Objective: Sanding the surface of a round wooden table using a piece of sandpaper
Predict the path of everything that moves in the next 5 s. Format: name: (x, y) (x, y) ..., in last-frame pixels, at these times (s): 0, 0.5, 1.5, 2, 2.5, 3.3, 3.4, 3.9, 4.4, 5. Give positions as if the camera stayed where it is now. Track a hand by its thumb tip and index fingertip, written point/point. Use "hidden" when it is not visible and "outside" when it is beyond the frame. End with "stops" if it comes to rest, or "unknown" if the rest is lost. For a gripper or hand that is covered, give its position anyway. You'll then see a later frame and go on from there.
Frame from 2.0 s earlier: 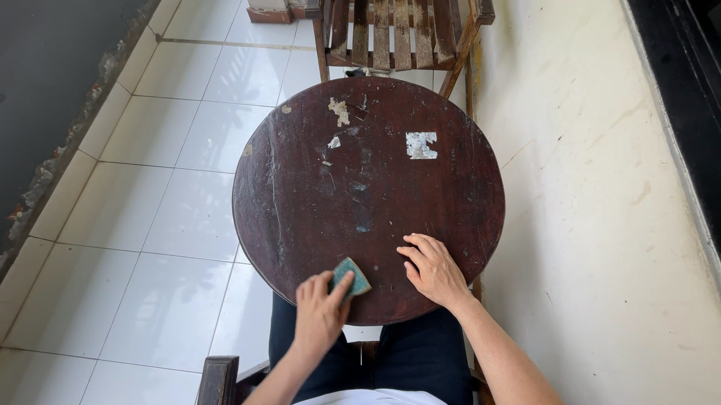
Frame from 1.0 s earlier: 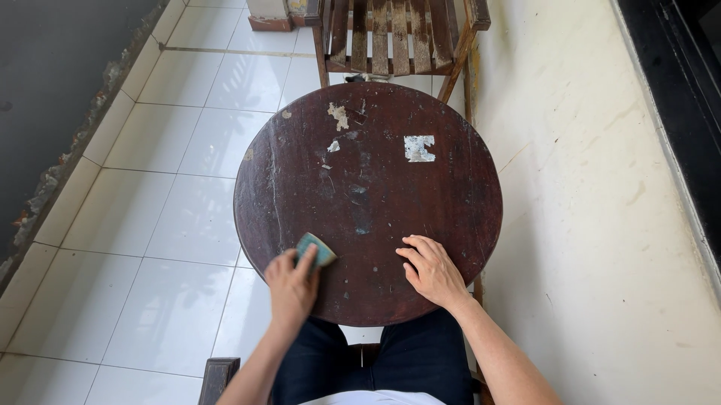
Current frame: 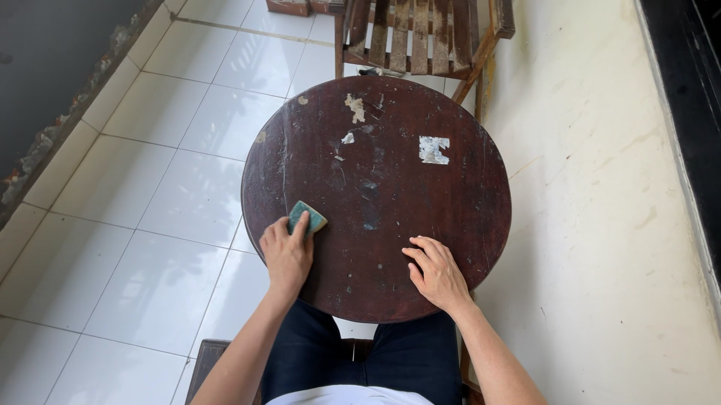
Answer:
teal and yellow sanding sponge: (306, 219) (343, 234) (298, 209) (308, 210) (346, 232) (353, 225) (367, 231) (312, 173) (333, 169) (376, 166)
left hand: (311, 237)/(307, 217) (340, 253)/(341, 231) (303, 227)/(297, 208) (307, 225)/(306, 208) (343, 249)/(345, 229) (349, 239)/(351, 218) (364, 244)/(368, 222) (319, 187)/(313, 167) (332, 183)/(330, 163) (377, 177)/(375, 158)

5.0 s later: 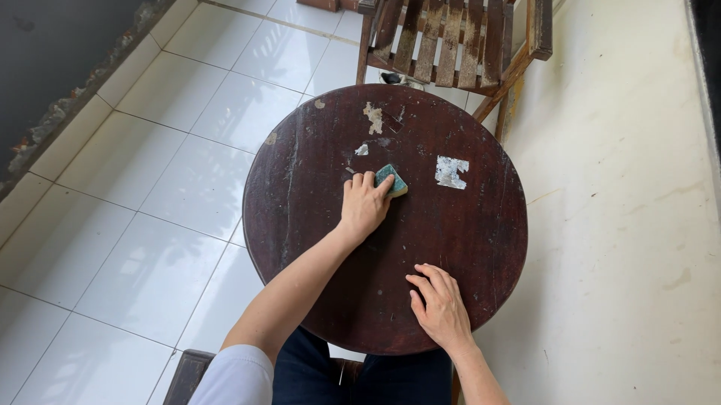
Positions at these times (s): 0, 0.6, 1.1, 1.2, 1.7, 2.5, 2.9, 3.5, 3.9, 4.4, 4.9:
teal and yellow sanding sponge: (390, 182) (364, 189) (278, 184) (282, 189) (361, 290) (336, 269) (286, 216) (289, 196) (372, 265) (358, 193) (360, 182)
left hand: (389, 194)/(389, 174) (365, 205)/(364, 184) (285, 201)/(279, 180) (288, 204)/(281, 183) (355, 307)/(364, 281) (333, 287)/(336, 262) (290, 234)/(284, 211) (294, 213)/(288, 191) (364, 276)/(372, 254) (355, 208)/(360, 188) (359, 196)/(363, 178)

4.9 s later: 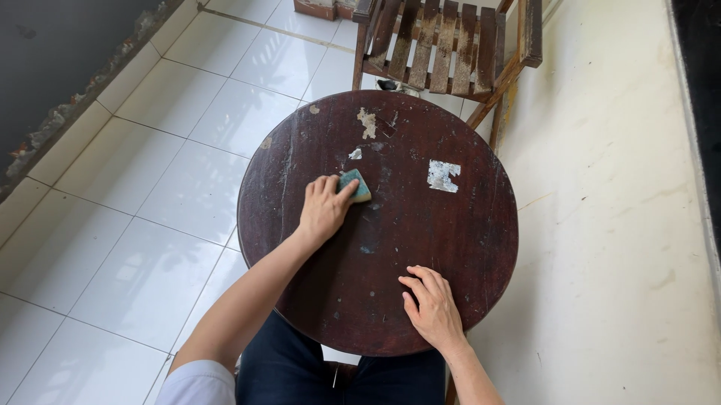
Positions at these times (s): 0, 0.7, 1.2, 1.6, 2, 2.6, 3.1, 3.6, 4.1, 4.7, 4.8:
teal and yellow sanding sponge: (354, 187) (360, 193) (379, 213) (387, 200) (385, 219) (371, 168) (374, 187) (359, 175) (400, 230) (417, 214) (405, 208)
left hand: (353, 200)/(357, 183) (359, 207)/(362, 188) (375, 226)/(382, 206) (384, 212)/(391, 195) (381, 231)/(389, 214) (367, 179)/(369, 160) (371, 199)/(373, 179) (360, 189)/(358, 169) (396, 246)/(404, 225) (415, 231)/(416, 208) (404, 224)/(404, 200)

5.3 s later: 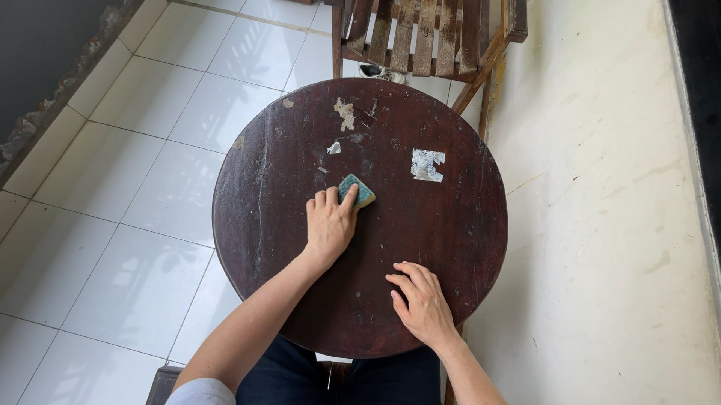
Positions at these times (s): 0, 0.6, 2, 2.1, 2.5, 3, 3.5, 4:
teal and yellow sanding sponge: (356, 192) (415, 230) (310, 225) (312, 228) (328, 254) (306, 273) (288, 240) (293, 195)
left hand: (358, 208)/(354, 185) (410, 243)/(418, 224) (312, 243)/(308, 220) (315, 245)/(310, 221) (325, 272)/(325, 245) (305, 287)/(305, 265) (291, 256)/(285, 231) (297, 208)/(290, 187)

